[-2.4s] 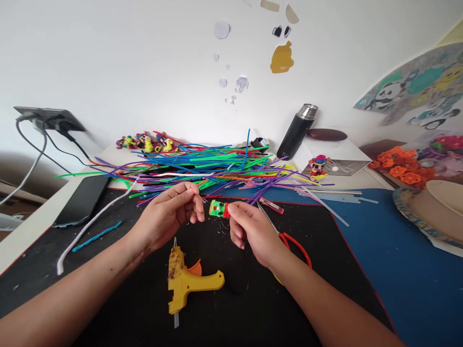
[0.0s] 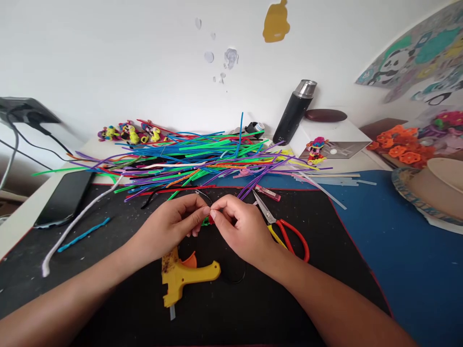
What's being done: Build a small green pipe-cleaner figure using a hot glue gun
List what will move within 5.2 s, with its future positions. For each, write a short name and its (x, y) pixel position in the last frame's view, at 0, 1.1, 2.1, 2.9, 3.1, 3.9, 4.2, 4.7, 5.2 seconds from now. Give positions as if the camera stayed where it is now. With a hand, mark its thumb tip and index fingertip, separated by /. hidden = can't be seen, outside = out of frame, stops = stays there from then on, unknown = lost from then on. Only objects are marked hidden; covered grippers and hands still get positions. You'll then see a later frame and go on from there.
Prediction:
green pipe-cleaner figure with red hat: (206, 222) (206, 222) (206, 222) (206, 222) (206, 222) (211, 203) (213, 209) stops
left hand: (214, 209)/(205, 223) (215, 207)/(203, 222) (208, 202)/(197, 219) (206, 224)/(207, 204) (201, 225)/(205, 213) (212, 213)/(203, 205) (217, 221)/(203, 215) (216, 216)/(213, 207) (218, 217)/(214, 204)
right hand: (215, 213)/(213, 216) (211, 214)/(212, 216) (219, 205)/(223, 211) (221, 199)/(221, 197) (216, 204)/(216, 198) (215, 194)/(216, 199) (216, 195)/(216, 202) (218, 193)/(218, 198) (216, 195)/(215, 201)

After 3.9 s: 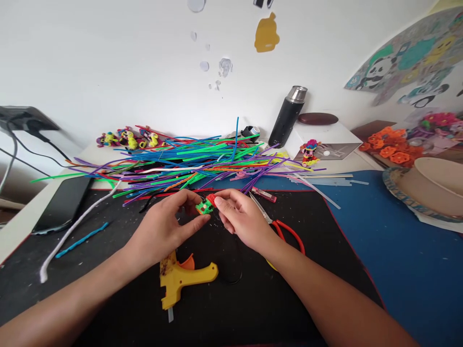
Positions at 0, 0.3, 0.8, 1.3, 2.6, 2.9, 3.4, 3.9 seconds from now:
green pipe-cleaner figure with red hat: (207, 204) (209, 210) (213, 209) (211, 210) (212, 210) (212, 211) (200, 197) (203, 200)
left hand: (209, 215)/(200, 207) (214, 222)/(200, 217) (213, 217)/(210, 209) (215, 218)/(211, 206) (216, 218)/(210, 205) (215, 226)/(214, 193) (209, 209)/(203, 189) (208, 212)/(205, 191)
right hand: (212, 196)/(213, 201) (213, 197)/(213, 204) (214, 194)/(215, 200) (213, 197)/(212, 203) (214, 194)/(213, 203) (213, 196)/(211, 204) (212, 201)/(216, 206) (210, 208)/(213, 210)

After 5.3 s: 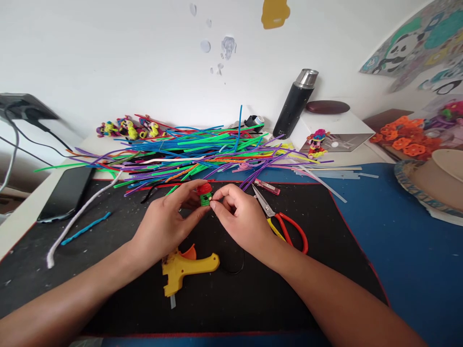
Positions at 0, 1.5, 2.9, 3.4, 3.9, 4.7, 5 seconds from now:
green pipe-cleaner figure with red hat: (205, 195) (210, 196) (214, 203) stops
left hand: (210, 206)/(208, 185) (212, 210)/(217, 185) (216, 211)/(222, 191) (217, 211)/(223, 193) (216, 211)/(222, 192) (217, 211)/(221, 193) (218, 220)/(220, 194)
right hand: (213, 202)/(214, 203) (218, 183)/(218, 192) (215, 186)/(216, 198) stops

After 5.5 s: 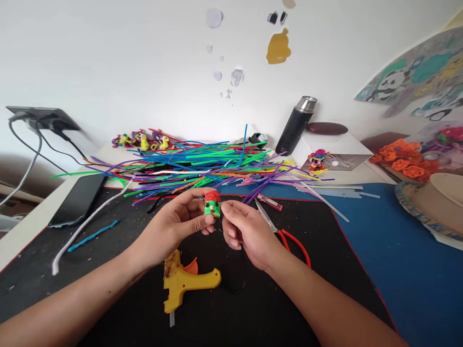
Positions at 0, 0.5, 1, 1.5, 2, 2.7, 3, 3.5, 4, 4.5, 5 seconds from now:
green pipe-cleaner figure with red hat: (212, 204) (212, 207) (213, 209) (213, 212) (211, 215) (209, 212) (212, 214) stops
right hand: (220, 202)/(219, 216) (210, 212)/(214, 215) (209, 217)/(215, 217) (207, 219)/(216, 220) (207, 222)/(217, 223) (207, 219)/(213, 220) stops

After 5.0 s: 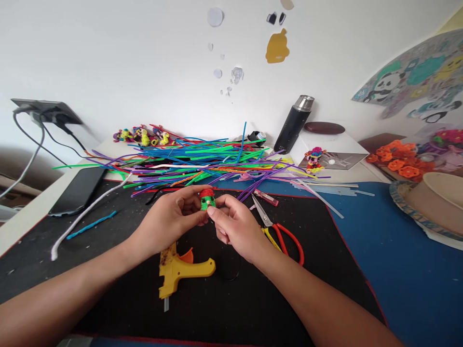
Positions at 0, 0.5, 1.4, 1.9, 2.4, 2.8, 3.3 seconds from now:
green pipe-cleaner figure with red hat: (208, 199) (206, 200) (205, 196) (198, 191) (196, 200) stops
left hand: (212, 211)/(213, 191) (213, 212)/(214, 193) (211, 209)/(213, 189) (202, 200)/(204, 186) (196, 206)/(203, 195) (197, 208)/(199, 196) (189, 187)/(191, 184)
right hand: (204, 207)/(212, 211) (204, 208)/(212, 213) (208, 200)/(212, 209) (212, 197)/(212, 206) stops

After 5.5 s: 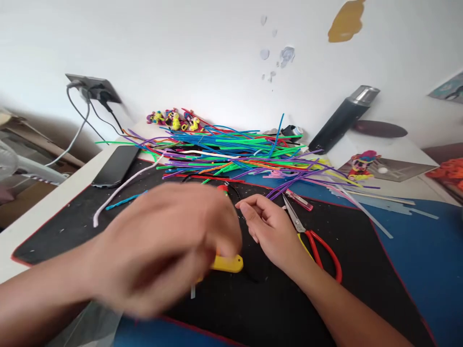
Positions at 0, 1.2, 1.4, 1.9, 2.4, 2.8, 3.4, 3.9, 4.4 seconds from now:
black pipe cleaner: (194, 176) (210, 167) (211, 163) (211, 161) (226, 177) (230, 180) (233, 182) (228, 171) (227, 174)
pink lighter: (300, 200) (300, 200) (300, 200) (300, 200) (300, 200) (296, 196) (297, 192) (258, 195) (272, 193)
right hand: (239, 202)/(238, 212) (237, 209)/(235, 214) (241, 202)/(239, 208) (252, 191)/(250, 200) (283, 202)/(282, 211) (305, 201)/(301, 207) (292, 193)/(299, 198) (247, 172)/(256, 183) (270, 168)/(252, 185)

